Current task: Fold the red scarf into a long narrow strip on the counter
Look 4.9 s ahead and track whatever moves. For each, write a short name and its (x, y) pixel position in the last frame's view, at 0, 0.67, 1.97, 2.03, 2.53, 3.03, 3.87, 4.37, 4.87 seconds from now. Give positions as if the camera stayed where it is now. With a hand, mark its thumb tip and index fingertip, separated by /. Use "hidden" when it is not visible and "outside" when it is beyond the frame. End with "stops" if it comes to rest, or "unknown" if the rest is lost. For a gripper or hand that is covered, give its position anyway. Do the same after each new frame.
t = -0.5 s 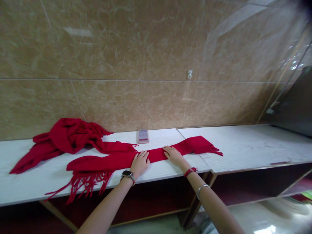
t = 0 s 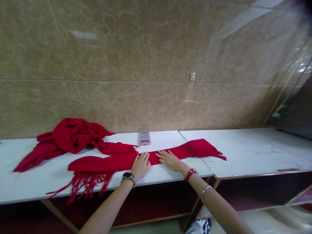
folded red fringed scarf: (153, 158) (153, 158) (153, 158) (153, 158) (153, 158) (153, 158) (168, 154) (165, 154) (164, 156)
left hand: (149, 161)/(150, 154) (149, 161)/(150, 155) (148, 161)/(146, 154) (148, 161)/(147, 154) (148, 161)/(147, 154) (148, 161)/(147, 154) (157, 159)/(165, 155) (155, 156)/(157, 158) (151, 161)/(159, 162)
right hand: (160, 160)/(156, 154) (163, 159)/(160, 152) (165, 157)/(162, 152) (160, 159)/(157, 152) (183, 154)/(179, 150) (177, 152)/(174, 146) (187, 157)/(180, 156) unknown

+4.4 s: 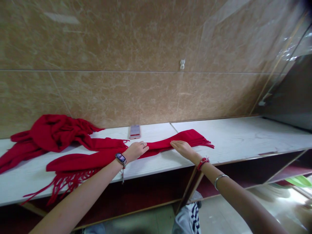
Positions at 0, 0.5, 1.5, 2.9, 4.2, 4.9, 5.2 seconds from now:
folded red fringed scarf: (152, 147) (152, 149) (151, 148) (156, 139) (164, 138) (159, 143) (158, 143)
left hand: (144, 150)/(146, 151) (140, 155)/(149, 155) (147, 148)/(150, 145) (165, 134)/(166, 133) (191, 141)/(191, 131) (179, 139)/(188, 130) (180, 142)/(193, 137)

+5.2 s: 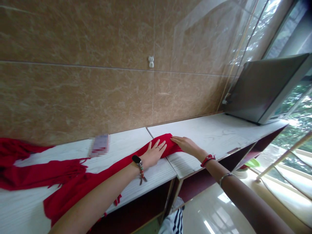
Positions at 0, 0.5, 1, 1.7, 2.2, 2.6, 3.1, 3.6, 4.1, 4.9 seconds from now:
folded red fringed scarf: (121, 166) (120, 166) (120, 170) (120, 175) (135, 166) (131, 165) (116, 176) stops
left hand: (153, 154)/(167, 145) (162, 144)/(166, 144) (163, 148)/(163, 141) (78, 184)/(83, 171) (61, 199)/(85, 187) (31, 187)/(39, 180) (3, 230)/(21, 208) outside/(0, 210) outside/(30, 213) outside/(4, 222)
right hand: (178, 143)/(170, 139) (169, 136)/(163, 132) (167, 144)/(162, 140) (117, 168)/(113, 160) (112, 174)/(110, 168) (117, 169)/(113, 167) (121, 167)/(118, 164) stops

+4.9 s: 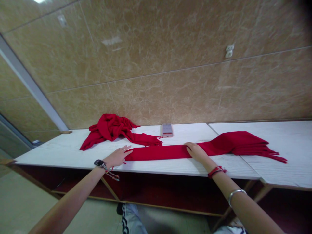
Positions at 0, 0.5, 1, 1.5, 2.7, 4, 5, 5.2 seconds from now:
left hand: (123, 158)/(133, 152) (123, 150)/(130, 145) (119, 155)/(126, 145) (121, 155)/(124, 148) (127, 147)/(126, 149) (119, 159)/(133, 154) (147, 156)/(149, 149) (147, 156)/(149, 149)
right hand: (188, 147)/(184, 145) (188, 148)/(184, 145) (187, 148)/(184, 145) (187, 148)/(183, 146) (187, 148)/(183, 145) (186, 148)/(183, 145) (191, 153)/(186, 146) (181, 151)/(181, 143)

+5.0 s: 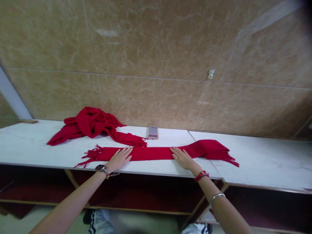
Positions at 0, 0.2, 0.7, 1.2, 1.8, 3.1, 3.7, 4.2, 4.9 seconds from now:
folded red fringed scarf: (161, 153) (161, 153) (161, 153) (161, 153) (161, 153) (161, 153) (161, 153) (167, 151) (169, 150)
left hand: (131, 157)/(133, 150) (131, 157)/(133, 149) (130, 156)/(133, 149) (130, 156)/(133, 149) (149, 152)/(151, 146) (155, 157)/(157, 150) (156, 159)/(158, 151) (164, 150)/(164, 148) (173, 147)/(173, 146)
right hand: (172, 156)/(169, 149) (164, 154)/(165, 146) (170, 154)/(166, 149) (200, 146)/(196, 144) (168, 154)/(164, 147) (220, 146)/(214, 141) (169, 157)/(166, 150) (187, 156)/(180, 153) (181, 153)/(181, 154)

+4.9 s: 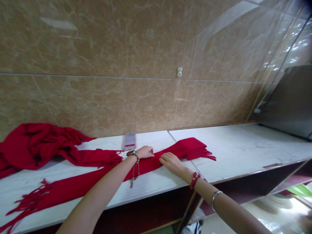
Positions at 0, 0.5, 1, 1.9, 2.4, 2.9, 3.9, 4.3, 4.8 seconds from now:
folded red fringed scarf: (147, 164) (149, 160) (159, 139) (161, 154) (158, 157) (158, 160) (169, 156) stops
left hand: (153, 156)/(153, 155) (158, 151)/(156, 150) (175, 123)/(175, 122) (199, 147)/(192, 138) (198, 153)/(192, 142) (198, 154)/(194, 142) (141, 169)/(143, 158) (142, 173)/(143, 161) (142, 178)/(142, 160)
right hand: (162, 162)/(162, 163) (164, 159)/(162, 159) (178, 131)/(173, 128) (207, 145)/(196, 137) (195, 142)/(189, 139) (200, 145)/(197, 141) (153, 161)/(150, 156) (149, 168)/(145, 161) (154, 164)/(151, 156)

